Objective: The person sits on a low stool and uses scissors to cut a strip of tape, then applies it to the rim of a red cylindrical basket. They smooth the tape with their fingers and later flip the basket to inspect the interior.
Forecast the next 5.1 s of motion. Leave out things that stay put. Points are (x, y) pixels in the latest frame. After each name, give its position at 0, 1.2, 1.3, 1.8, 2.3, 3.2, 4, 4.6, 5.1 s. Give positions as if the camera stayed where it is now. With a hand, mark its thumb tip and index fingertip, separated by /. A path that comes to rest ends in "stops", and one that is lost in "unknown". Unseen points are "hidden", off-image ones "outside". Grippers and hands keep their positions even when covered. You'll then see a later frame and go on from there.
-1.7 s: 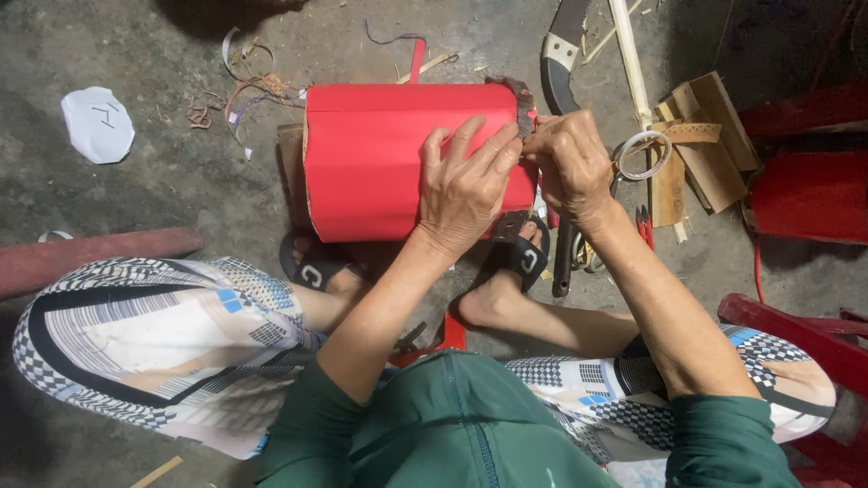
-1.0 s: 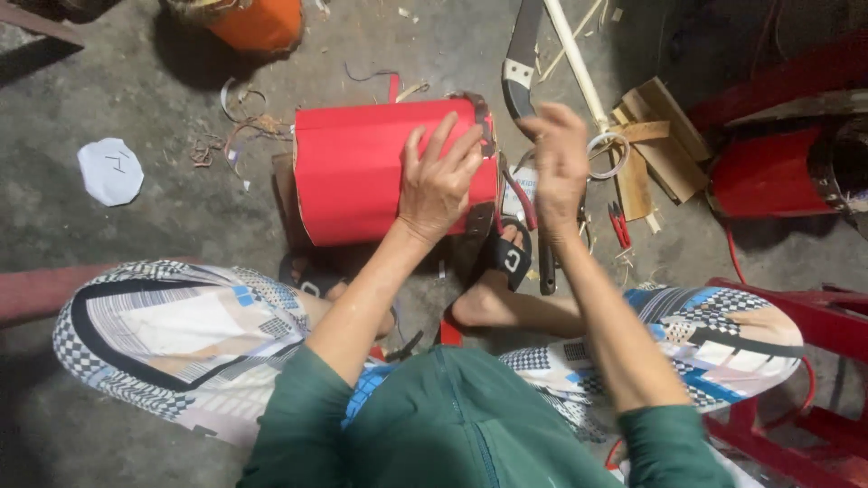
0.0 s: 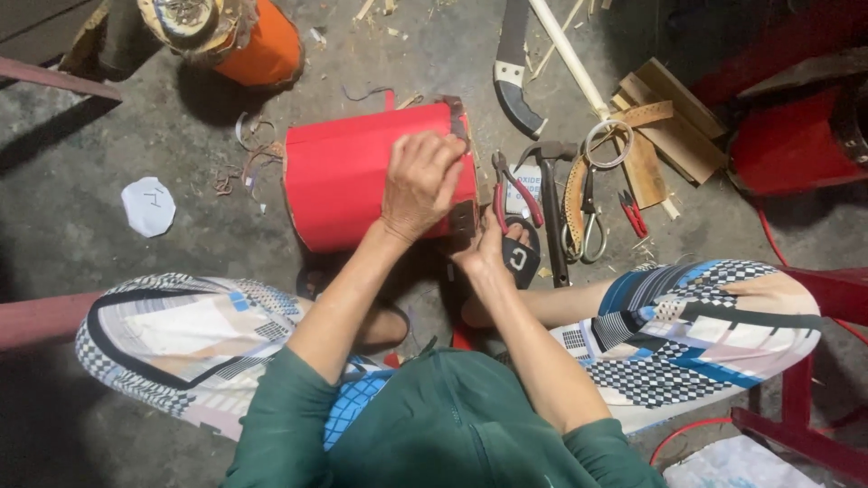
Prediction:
left hand: (459, 165)/(462, 152) (467, 171)/(468, 153) (464, 160)/(465, 154) (467, 142)/(472, 98) (467, 127)/(466, 103) (472, 149)/(468, 101) (478, 137)/(470, 115) (473, 132)/(469, 92) (477, 138)/(468, 96)
right hand: (487, 204)/(465, 204) (454, 208)/(479, 185) (455, 206)/(478, 185) (463, 206)/(481, 186) (460, 202)/(476, 186) (459, 201)/(473, 196) (461, 208)/(485, 190) (465, 205)/(482, 187) (464, 203)/(476, 200)

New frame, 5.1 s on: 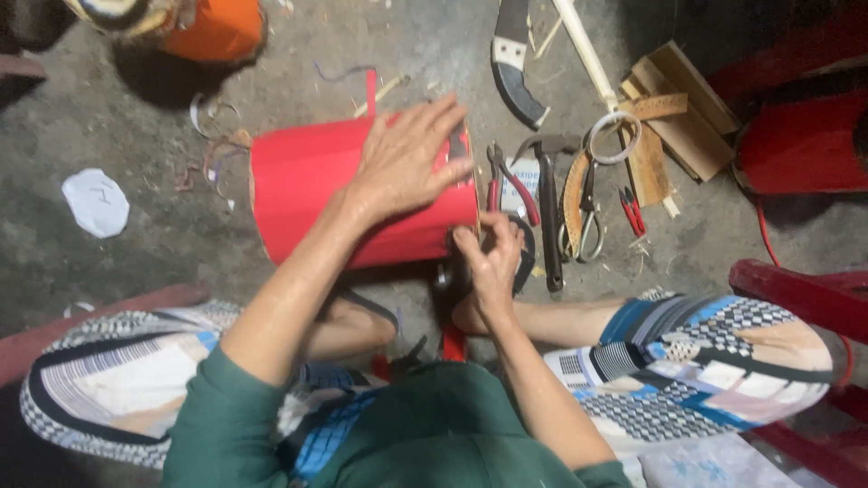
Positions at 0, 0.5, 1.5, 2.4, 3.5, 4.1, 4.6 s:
left hand: (475, 163)/(466, 106) (462, 147)/(464, 98) (471, 158)/(473, 107) (465, 158)/(467, 98) (234, 175)/(213, 137) (291, 170)/(268, 136) (438, 161)/(451, 102)
right hand: (459, 233)/(471, 225) (461, 243)/(475, 218) (459, 232)/(477, 216) (507, 223)/(510, 209) (615, 228)/(625, 218) (584, 220)/(588, 211) (473, 251)/(495, 205)

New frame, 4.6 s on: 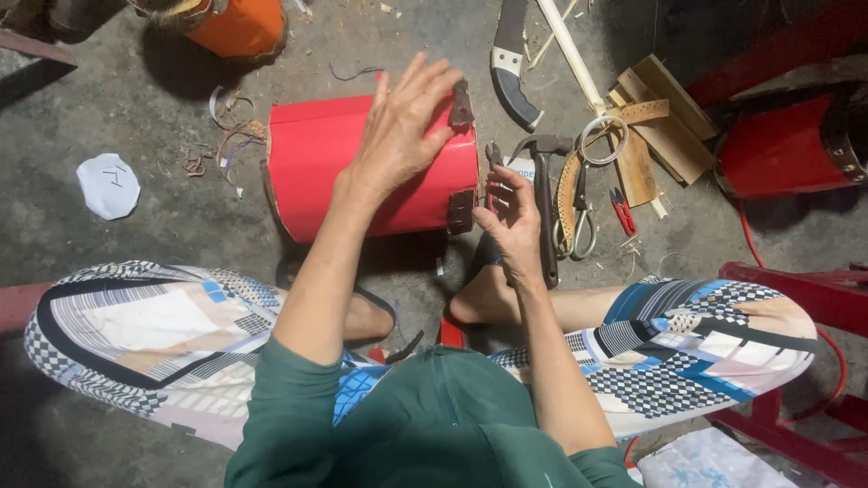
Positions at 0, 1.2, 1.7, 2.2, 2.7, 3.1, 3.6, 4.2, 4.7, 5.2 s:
red cylindrical basket: (372, 165) (376, 164) (374, 165) (374, 164) (374, 166) (374, 164) (375, 161) (375, 160) (378, 170) (342, 162)
left hand: (444, 128)/(458, 70) (465, 97)/(466, 108) (465, 138)/(466, 130) (449, 137)/(464, 136) (462, 176)/(463, 140) (461, 206)/(464, 132) (466, 198)/(461, 133) (463, 192)/(461, 131) (462, 204)/(461, 148) (429, 193)/(416, 134)
right hand: (476, 208)/(496, 169) (464, 195)/(481, 174) (466, 195)/(480, 174) (465, 193)/(480, 173) (462, 192)/(480, 171) (464, 192)/(483, 168) (457, 187)/(462, 145) (482, 168)/(489, 137) (465, 193)/(451, 201) (451, 183)/(438, 189)

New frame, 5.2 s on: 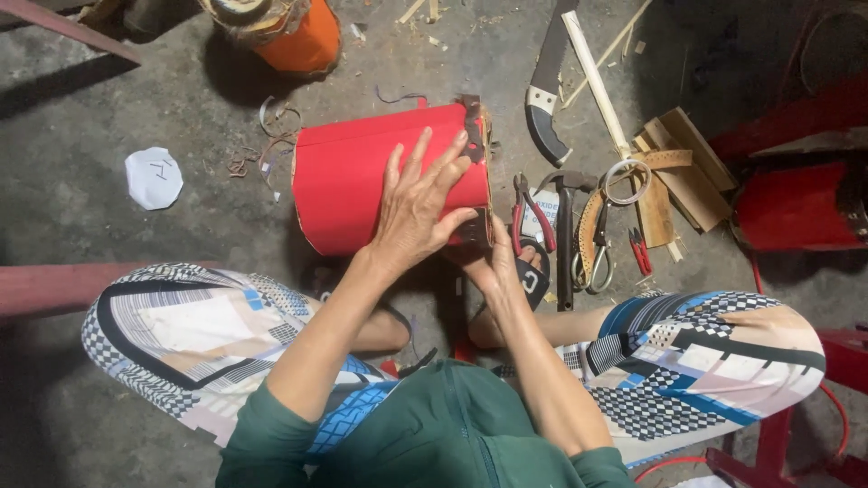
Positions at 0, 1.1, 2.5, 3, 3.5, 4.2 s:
red cylindrical basket: (391, 179) (424, 156) (409, 156) stops
left hand: (475, 216)/(472, 161) (391, 230)/(338, 189) (320, 219)/(311, 177) (320, 209)/(319, 169) (328, 208)/(320, 171) (327, 211)/(321, 172)
right hand: (488, 208)/(473, 212) (471, 174)/(516, 154) (515, 95)/(470, 69) (511, 95)/(475, 71) (517, 139)/(506, 113) (524, 147)/(506, 115)

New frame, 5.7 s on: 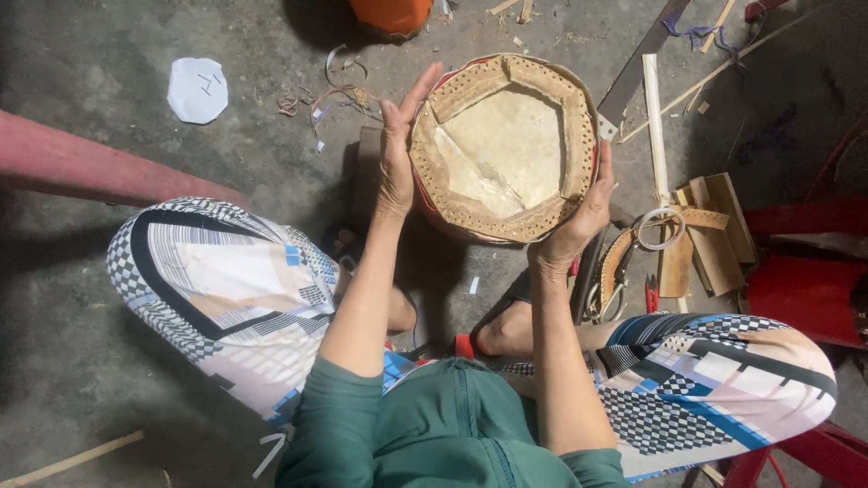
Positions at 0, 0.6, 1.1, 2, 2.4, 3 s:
left hand: (382, 105)/(435, 66) (343, 148)/(361, 105) (400, 181)/(399, 131) (401, 178)/(400, 124) (430, 194)/(394, 139) (447, 179)/(407, 137)
right hand: (607, 184)/(610, 144) (675, 196)/(663, 158) (640, 131)/(604, 87) (643, 144)/(607, 97) (617, 148)/(606, 103) (572, 144)/(600, 113)

